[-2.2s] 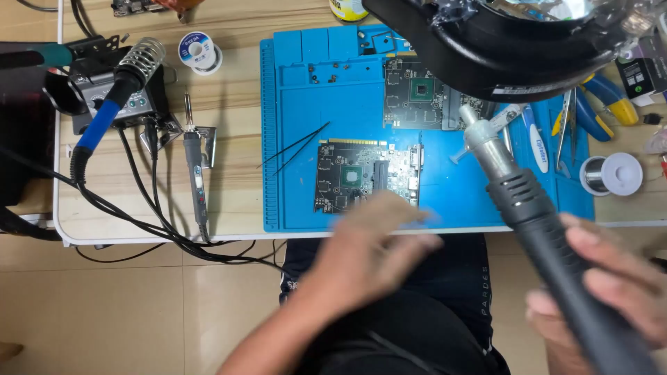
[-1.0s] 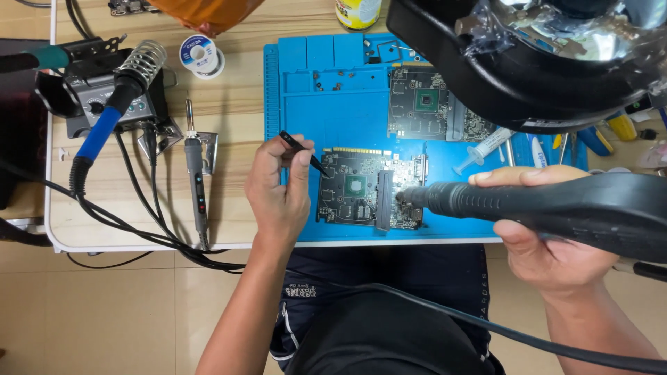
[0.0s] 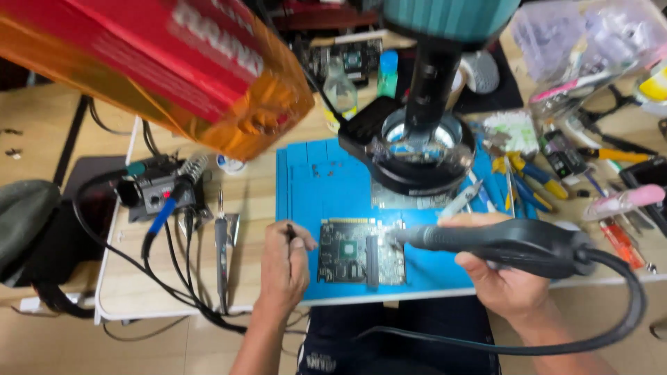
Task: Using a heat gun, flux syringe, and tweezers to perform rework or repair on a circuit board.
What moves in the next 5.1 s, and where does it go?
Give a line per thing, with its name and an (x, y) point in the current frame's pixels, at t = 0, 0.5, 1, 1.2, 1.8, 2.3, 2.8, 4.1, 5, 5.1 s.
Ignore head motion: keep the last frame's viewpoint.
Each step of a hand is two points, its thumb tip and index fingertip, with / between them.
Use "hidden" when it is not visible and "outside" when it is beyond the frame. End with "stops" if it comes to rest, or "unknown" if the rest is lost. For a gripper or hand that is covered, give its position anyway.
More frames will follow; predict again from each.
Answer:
black hot air gun: (500, 244) (526, 277) (509, 273) (502, 262) (508, 243) (505, 242) (505, 244) (505, 246) (531, 263) (542, 276)
black tweezers: (293, 233) hidden hidden hidden hidden (357, 241) (362, 245) hidden hidden hidden
graphics card circuit board with ports: (362, 252) (365, 252) (362, 251) (362, 251) (365, 253) (370, 255) (374, 259) (370, 238) stops
left hand: (295, 241)/(304, 238) (360, 299)/(337, 250) (354, 287)/(336, 239) (356, 286)/(339, 233) (359, 285)/(344, 230) (364, 288)/(349, 239) (365, 291)/(352, 246) (363, 268)/(353, 224) (363, 273)/(353, 231) (362, 273)/(351, 231)
right hand: (461, 257)/(448, 225) (499, 287)/(520, 255) (475, 284)/(482, 247) (467, 272)/(459, 234) (473, 251)/(466, 227) (473, 252)/(466, 229) (471, 254)/(462, 228) (474, 255)/(465, 232) (489, 270)/(483, 238) (502, 278)/(495, 239)

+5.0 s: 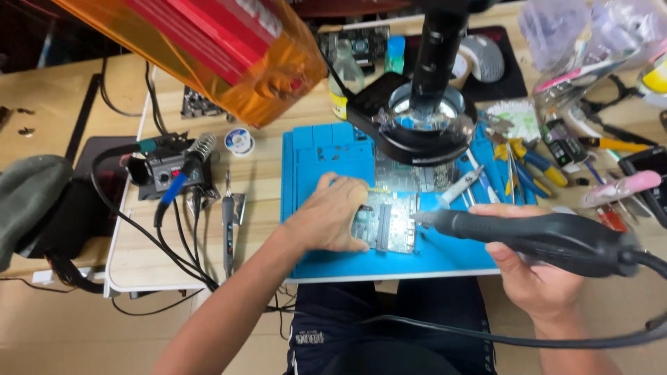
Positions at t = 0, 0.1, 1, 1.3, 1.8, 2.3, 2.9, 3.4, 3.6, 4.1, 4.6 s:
black hot air gun: (532, 235) (542, 248) (586, 268) (604, 280) (607, 286) (587, 281) (532, 220) (499, 212) (497, 211) (510, 216) (536, 235)
black tweezers: hidden hidden hidden hidden hidden hidden hidden (358, 210) (357, 212) (337, 207) (351, 203)
left hand: (367, 253)/(359, 212) (366, 253)/(357, 212) (394, 159)/(386, 161) (401, 165)/(392, 158) (396, 176)/(388, 156) (399, 184)/(400, 152) (359, 261)/(350, 210) (357, 256)/(350, 206) (357, 254)/(347, 210) (342, 211)/(332, 209) (347, 208)/(349, 209)
right hand: (490, 243)/(486, 214) (503, 249)/(497, 215) (549, 273)/(581, 246) (581, 298)/(630, 275) (585, 307)/(634, 285) (564, 307)/(610, 280) (493, 228)/(487, 208) (462, 222)/(460, 200) (460, 221)/(457, 202) (470, 226)/(478, 198) (539, 264)/(587, 230)

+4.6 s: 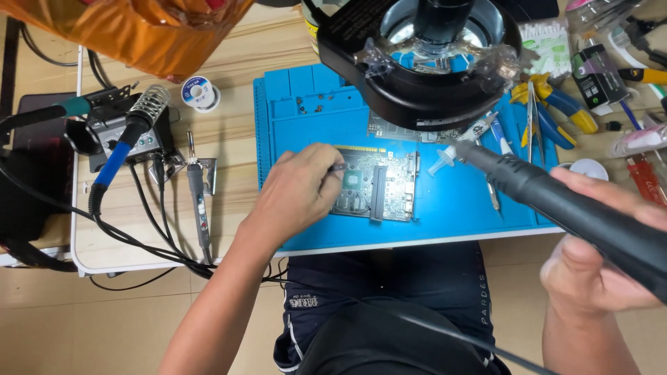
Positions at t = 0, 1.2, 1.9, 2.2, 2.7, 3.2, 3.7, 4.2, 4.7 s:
black hot air gun: (573, 213) (579, 271) (197, 350) outside (54, 134) (78, 143) (77, 152) stops
black tweezers: (338, 167) (298, 146) stops
left hand: (332, 175)/(335, 175) (384, 179)/(362, 192) outside/(272, 359) outside (89, 149)/(64, 137) (93, 178)/(72, 159) (330, 255)/(317, 215) (354, 217)/(351, 148) (354, 219)/(358, 152)
right hand: (571, 246)/(651, 208) (567, 286)/(630, 298) outside (368, 325)/(357, 310) (384, 330)/(377, 315) (408, 271)/(411, 265) (389, 157)/(398, 152) stops

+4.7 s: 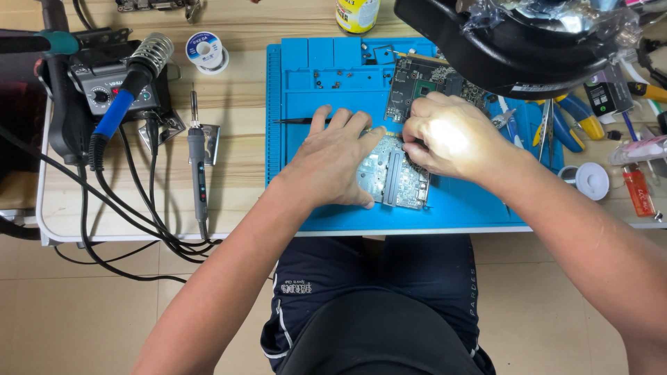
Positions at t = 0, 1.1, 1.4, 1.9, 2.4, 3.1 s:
left hand: (369, 205)/(379, 136) (370, 210)/(381, 128) (375, 223)/(371, 138) (348, 217)/(327, 168) (345, 211)/(333, 180) (338, 211)/(331, 189)
right hand: (408, 145)/(419, 144) (460, 164)/(464, 172) (526, 177)/(521, 174) (477, 212)/(474, 203) (403, 86)/(399, 79) (391, 43)/(384, 47)

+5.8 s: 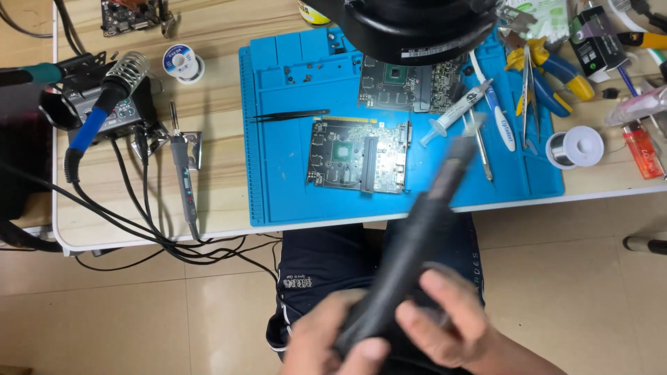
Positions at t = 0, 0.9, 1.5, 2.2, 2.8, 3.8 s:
black hot air gun: (404, 266) (477, 147) (458, 116) (458, 108) (467, 106) (476, 107)
black tweezers: (291, 116) (297, 122) (292, 118) (288, 113) (261, 116) (272, 132)
left hand: (381, 347)/(384, 300) (280, 129)/(287, 117) (290, 141)/(279, 125) (276, 138)/(283, 127) (270, 129)/(256, 104) (279, 133)/(273, 137)
right hand: (406, 299)/(407, 313) (512, 202)/(552, 145) (468, 153)/(498, 105) (457, 145)/(462, 115) stops

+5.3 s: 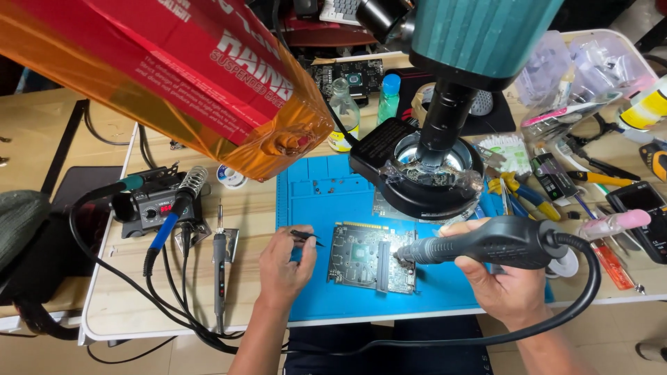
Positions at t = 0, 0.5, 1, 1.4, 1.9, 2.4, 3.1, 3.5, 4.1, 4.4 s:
black hot air gun: (485, 246) (482, 244) (486, 242) (502, 242) (494, 244) stops

